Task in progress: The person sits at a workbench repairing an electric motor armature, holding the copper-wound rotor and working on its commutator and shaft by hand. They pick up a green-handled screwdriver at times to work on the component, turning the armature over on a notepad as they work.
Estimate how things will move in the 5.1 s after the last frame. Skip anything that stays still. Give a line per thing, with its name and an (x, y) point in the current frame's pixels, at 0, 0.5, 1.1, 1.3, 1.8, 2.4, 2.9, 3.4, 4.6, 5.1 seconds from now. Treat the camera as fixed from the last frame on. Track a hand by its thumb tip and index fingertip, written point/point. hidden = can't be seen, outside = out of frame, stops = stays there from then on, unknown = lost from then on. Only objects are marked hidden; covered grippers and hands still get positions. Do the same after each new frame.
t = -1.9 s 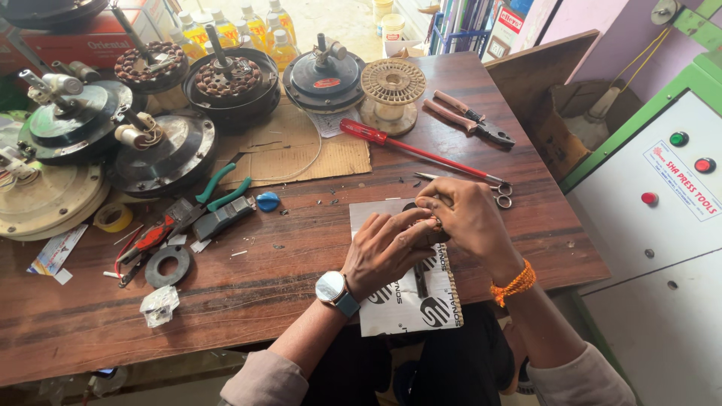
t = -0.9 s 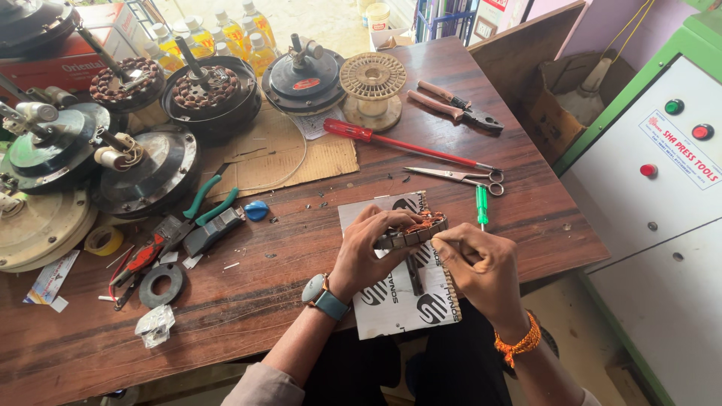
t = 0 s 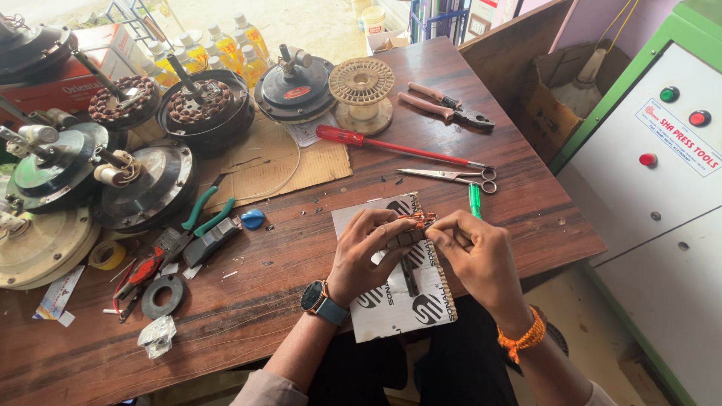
thin dark hand tool: (460, 238) (449, 263) (442, 292) (455, 271) (428, 204) (461, 244) (455, 289) (454, 238) (455, 263) (470, 281)
left hand: (405, 252)/(410, 219) (403, 251)/(407, 221) (409, 253)/(414, 249) (412, 248)/(403, 248) (415, 248)/(410, 243) (414, 251)/(416, 224) (421, 265)/(429, 262) (409, 248)/(397, 251) (417, 248)/(417, 220) (415, 250)/(399, 254)
right hand: (432, 231)/(433, 233) (434, 255)/(428, 245) (425, 284)/(423, 267) (431, 263)/(429, 252) (406, 207)/(407, 202) (433, 248)/(433, 243) (433, 280)/(435, 279) (424, 235)/(432, 229) (433, 257)/(430, 250) (441, 278)/(439, 268)

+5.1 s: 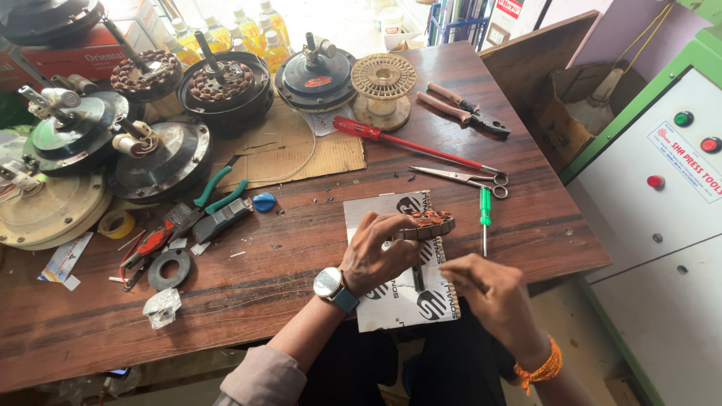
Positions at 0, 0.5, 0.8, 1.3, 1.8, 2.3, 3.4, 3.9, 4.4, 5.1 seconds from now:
thin dark hand tool: (474, 282) (437, 210) (440, 187) (477, 250) (462, 284) (470, 276) (484, 294) (441, 201) (430, 180) (471, 257)
left hand: (421, 248)/(405, 250) (418, 248)/(406, 247) (432, 253)/(424, 227) (424, 246)/(426, 219) (419, 245)/(424, 215) (422, 244)/(424, 214) (419, 247)/(402, 248) (419, 246)/(406, 248) (427, 247)/(425, 232) (424, 243)/(423, 217)
right hand: (446, 276)/(445, 267) (413, 209)/(419, 204) (420, 190)/(428, 188) (452, 248)/(445, 238) (444, 272)/(441, 264) (462, 263)/(449, 247) (453, 288)/(453, 281) (417, 200)/(421, 198) (410, 185)/(419, 181) (441, 260)/(439, 253)

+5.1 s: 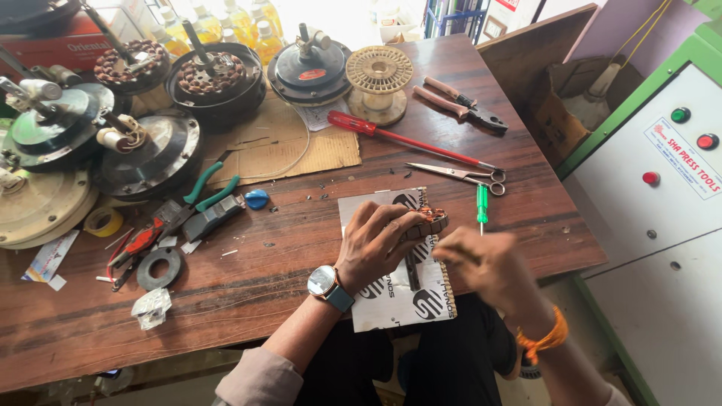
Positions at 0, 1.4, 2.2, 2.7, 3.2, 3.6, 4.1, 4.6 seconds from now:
thin dark hand tool: (467, 254) (450, 222) (482, 226) (481, 240) (455, 289) (471, 248) (436, 187) (491, 235)
left hand: (419, 240)/(418, 214) (426, 248)/(411, 233) (432, 243)/(426, 210) (432, 245)/(426, 212) (424, 255)/(436, 252) (418, 243)/(407, 244) (426, 246)/(421, 240) (433, 243)/(430, 212)
right hand: (437, 257)/(435, 250) (421, 221)/(421, 216) (450, 227)/(446, 216) (453, 234)/(454, 229) (436, 277)/(432, 268) (438, 240)/(445, 235) (417, 196)/(425, 191) (460, 236)/(456, 226)

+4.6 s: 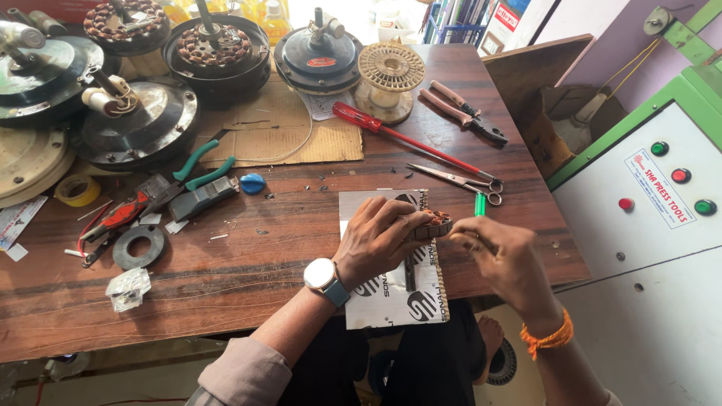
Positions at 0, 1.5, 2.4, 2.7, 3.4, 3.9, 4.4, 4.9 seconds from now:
thin dark hand tool: (485, 242) (447, 219) (438, 183) (494, 225) (444, 295) (459, 231) (449, 190) (500, 243)
left hand: (426, 245)/(428, 214) (417, 242)/(412, 241) (422, 241)/(429, 223) (425, 240)/(437, 218) (416, 256)/(427, 253) (414, 248)/(412, 247) (422, 245)/(422, 240) (426, 239)/(440, 221)
right hand: (455, 240)/(451, 230) (420, 213)/(426, 205) (414, 184)/(420, 178) (464, 226)/(463, 220) (424, 279)/(419, 271) (429, 224)/(431, 217) (427, 189)/(428, 185) (473, 243)/(466, 232)

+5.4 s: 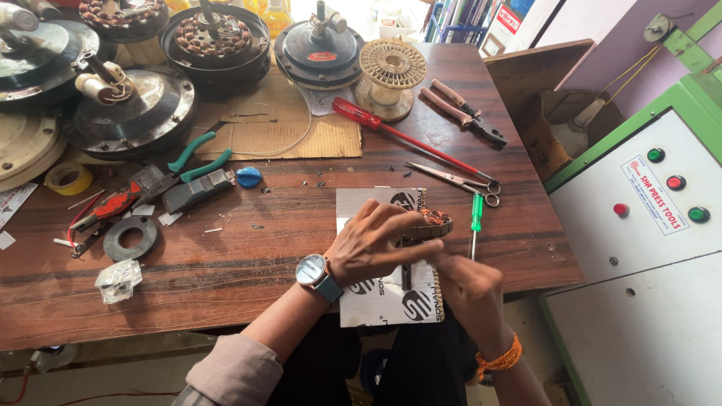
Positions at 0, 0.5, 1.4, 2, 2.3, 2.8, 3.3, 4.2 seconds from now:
thin dark hand tool: (453, 282) (481, 266) (480, 214) (456, 266) (445, 291) (469, 240) (446, 192) hidden
left hand: (415, 248)/(443, 246) (411, 246)/(401, 246) (424, 238)/(438, 218) (413, 246)/(428, 219) (418, 256)/(443, 259) (409, 245)/(397, 245) (422, 250)/(426, 226) (419, 252)/(442, 248)
right hand: (437, 262)/(430, 253) (448, 255)/(448, 245) (452, 211)/(451, 206) (453, 250)/(443, 235) (420, 278)/(424, 277) (439, 228)/(441, 218) (425, 188)/(424, 183) (425, 272)/(418, 262)

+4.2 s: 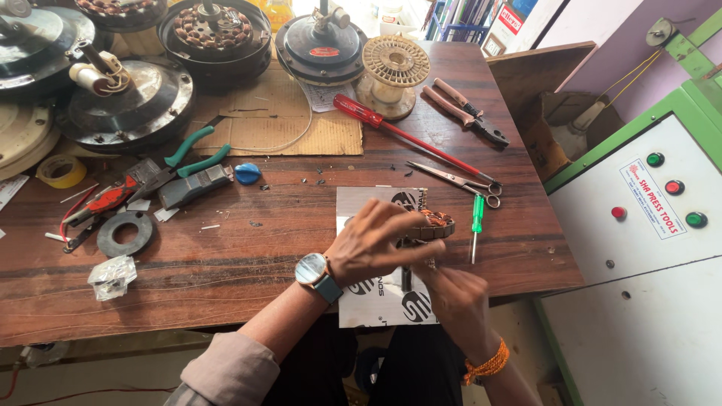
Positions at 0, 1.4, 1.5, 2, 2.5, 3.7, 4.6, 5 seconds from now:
thin dark hand tool: hidden (448, 204) (448, 199) (466, 197) (480, 253) (442, 287) (444, 202) (488, 206)
left hand: (418, 251)/(442, 248) (414, 242)/(413, 241) (414, 241)/(412, 243) (426, 242)/(430, 225) (419, 243)/(428, 222) (413, 251)/(426, 248) (417, 241)/(412, 240) (431, 238)/(442, 218)
right hand: (423, 271)/(417, 261) (416, 198)/(415, 194) (420, 196)/(417, 192) (443, 196)/(443, 194) (457, 241)/(448, 228) (424, 273)/(426, 264) (418, 199)/(420, 196) (461, 202)/(462, 196)

